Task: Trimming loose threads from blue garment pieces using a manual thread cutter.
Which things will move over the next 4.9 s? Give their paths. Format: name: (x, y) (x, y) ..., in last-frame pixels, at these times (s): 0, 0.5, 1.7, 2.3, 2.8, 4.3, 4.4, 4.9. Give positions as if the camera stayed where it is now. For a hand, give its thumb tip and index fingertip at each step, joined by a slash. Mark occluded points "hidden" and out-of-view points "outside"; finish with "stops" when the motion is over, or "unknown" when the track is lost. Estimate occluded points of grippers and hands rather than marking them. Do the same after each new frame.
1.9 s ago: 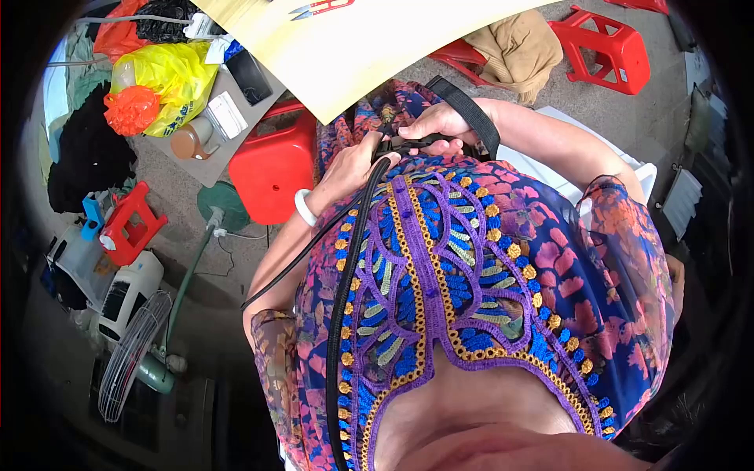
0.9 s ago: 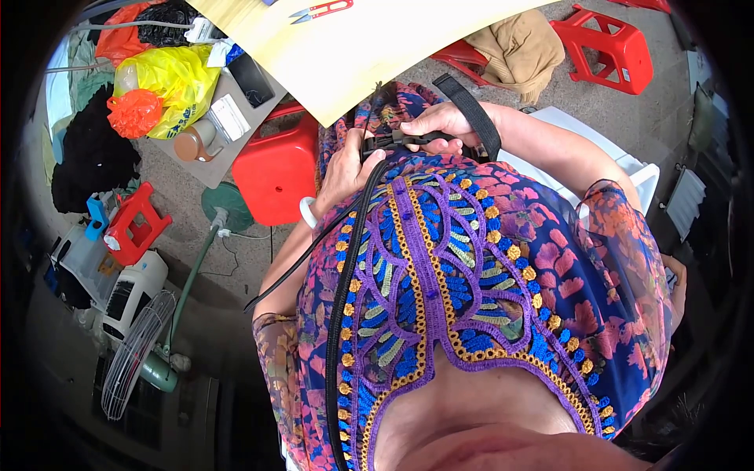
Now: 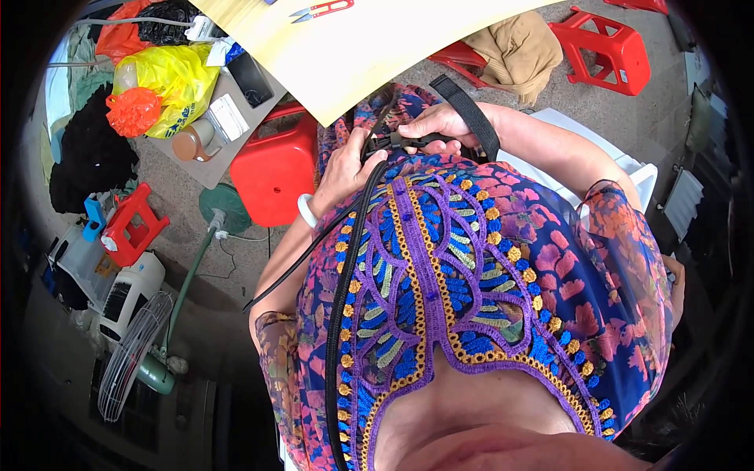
red-handled thread snips: (323, 9) (323, 9) (323, 9) (306, 12) (329, 31) (476, 54) (474, 53) (481, 73)
left hand: (386, 154)/(369, 139) (392, 154)/(379, 135) (353, 156)/(343, 131) (290, 207)/(285, 160) (142, 347)/(193, 241) (366, 50)/(348, 8) (366, 51)/(346, 6) (349, 57)/(333, 18)
right hand: (400, 130)/(413, 152) (403, 133)/(415, 151) (410, 84)/(413, 85) (319, 16)/(322, 12) (327, 42)/(333, 37) (445, 74)/(447, 73) (443, 72)/(444, 72) (449, 90)/(449, 88)

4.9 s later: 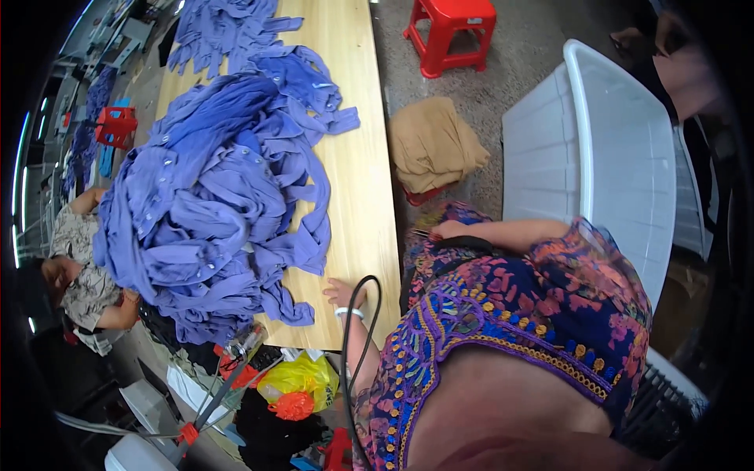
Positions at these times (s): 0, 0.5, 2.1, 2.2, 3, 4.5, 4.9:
red-handled thread snips: (428, 234) (490, 187) (523, 38) (517, 29) outside (269, 17) outside
blue ribbed buttoned cardigan: (306, 88) (306, 88) (306, 88) (306, 88) (306, 88) (296, 71) (307, 26)
left hand: (362, 293)/(329, 280) (381, 205)/(356, 190) (373, 134)/(347, 140) (370, 133)/(345, 140) (380, 132)/(355, 146) (353, 103)/(338, 125) (354, 111)/(339, 132)
right hand: (434, 248)/(435, 241) (478, 206)/(483, 205) (512, 76)/(507, 76) (508, 69)/(503, 69) (451, 11)/(446, 11) (289, 38)/(291, 33) outside

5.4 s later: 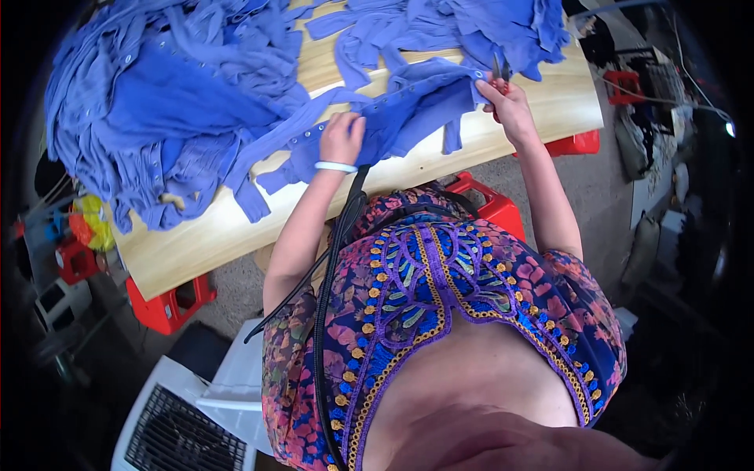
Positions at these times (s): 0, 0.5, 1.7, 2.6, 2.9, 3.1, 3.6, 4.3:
red-handled thread snips: (502, 80) (492, 19) (268, 328) (391, 67) (464, 80) (432, 65) (406, 84) (390, 80)
blue ribbed buttoned cardigan: (401, 112) (391, 71) (370, 37) (358, 33) (321, 27) (304, 30) (305, 62) (292, 88)
left hand: (360, 123)/(355, 121) (423, 113)/(410, 94) (283, 2)/outside outside outside (193, 13)/outside (186, 71)/(243, 24) (145, 126)/(198, 73)
right hand: (479, 81)/(481, 84) (453, 19)/(450, 13) (290, 401)/(234, 376) (377, 90)/(357, 95) (436, 83)/(430, 77) (399, 72)/(402, 48) (381, 99)/(388, 68) (388, 89)/(386, 77)

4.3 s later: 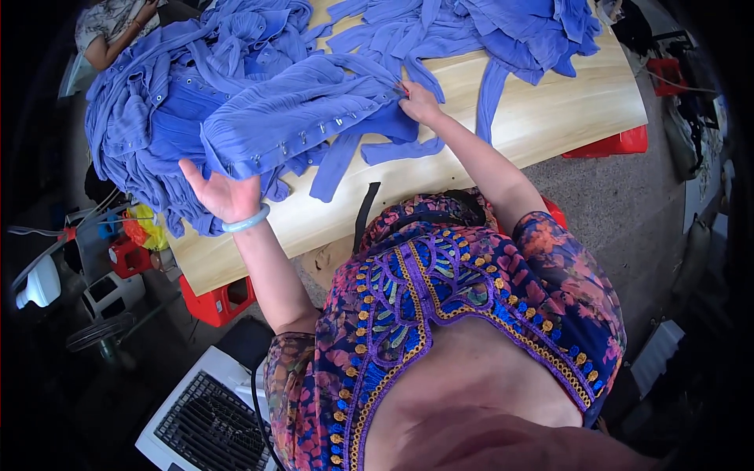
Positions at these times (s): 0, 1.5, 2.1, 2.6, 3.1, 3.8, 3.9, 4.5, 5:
red-handled thread snips: (404, 92) (424, 130) (426, 133) (427, 134) (437, 134) (436, 135) (437, 134) (448, 121) (448, 110)
blue ribbed buttoned cardigan: (309, 112) (339, 148) (333, 138) (334, 139) (337, 142) (338, 140) (338, 140) (342, 137) (351, 133)
left hand: (180, 167)/(214, 123) (359, 173)/(364, 175) (375, 135)/(393, 129) (384, 150)/(394, 154) (408, 147)/(401, 137) (397, 141)/(399, 141) (395, 138)/(400, 140) (394, 148)/(407, 147) (392, 142)/(402, 148)
right hand: (403, 101)/(401, 89) (406, 139)/(414, 142) (402, 136)/(402, 135) (407, 139)/(408, 139) (422, 134)/(421, 135) (424, 138)/(423, 138) (425, 137)/(426, 138) (439, 111)/(444, 120) (437, 100)/(441, 108)

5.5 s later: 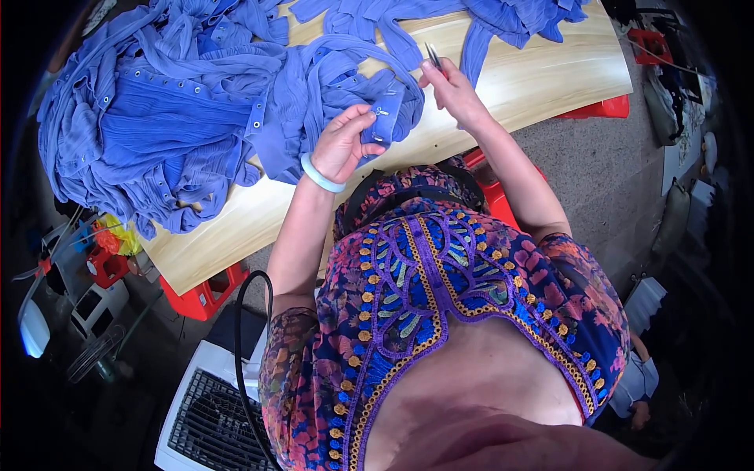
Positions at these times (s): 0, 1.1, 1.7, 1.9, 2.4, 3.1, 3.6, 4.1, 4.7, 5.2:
red-handled thread snips: (436, 64) (408, 114) (407, 115) (404, 113) (401, 112) (409, 108) (405, 114) (399, 119) (409, 107) (420, 77)
left hand: (372, 116)/(380, 113) (364, 109)/(373, 108) (362, 108)/(370, 107) (365, 109)/(373, 108) (366, 113)/(375, 110) (359, 113)/(363, 107) (360, 119)/(367, 109) (362, 117)/(371, 112) (364, 118)/(375, 112) (361, 106)/(380, 112)
right hand: (424, 70)/(421, 74) (412, 124)/(414, 106) (410, 126)/(412, 109) (408, 125)/(411, 106) (406, 123)/(409, 107) (410, 119)/(414, 103) (408, 125)/(411, 107) (406, 129)/(407, 112) (404, 121)/(406, 97) (398, 94)/(397, 78)

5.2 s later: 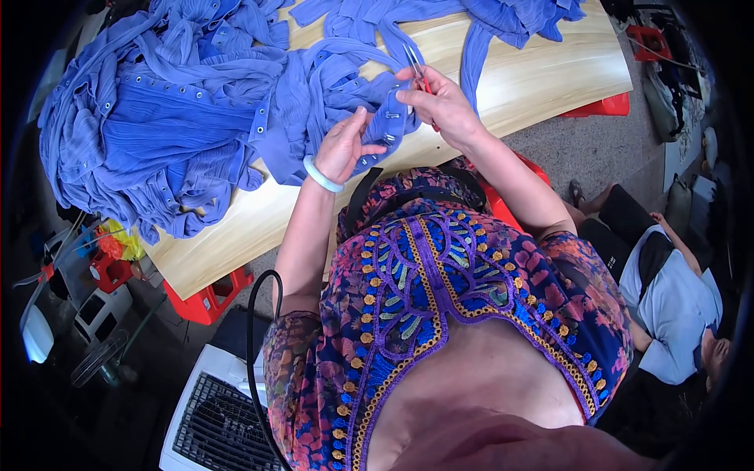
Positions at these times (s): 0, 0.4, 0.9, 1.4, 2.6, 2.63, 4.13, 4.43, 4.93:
red-handled thread snips: (421, 79) (423, 78) (411, 106) (409, 99) (407, 124) (407, 124) (394, 74) (400, 77) (414, 82)
left hand: (362, 108)/(381, 114) (377, 119)/(391, 120) (377, 116)/(386, 114) (375, 113)/(386, 110) (365, 113)/(369, 110) (365, 113)/(369, 109) (361, 71)/(365, 72) (340, 88)/(341, 89) (337, 155)/(331, 142)
right hand: (399, 97)/(398, 81) (403, 88)/(401, 74) (395, 112)/(398, 87) (394, 110)/(396, 91) (405, 133)/(409, 115) (405, 134)/(409, 115) (378, 84)/(379, 77) (380, 84)/(389, 84) (397, 85)/(401, 84)

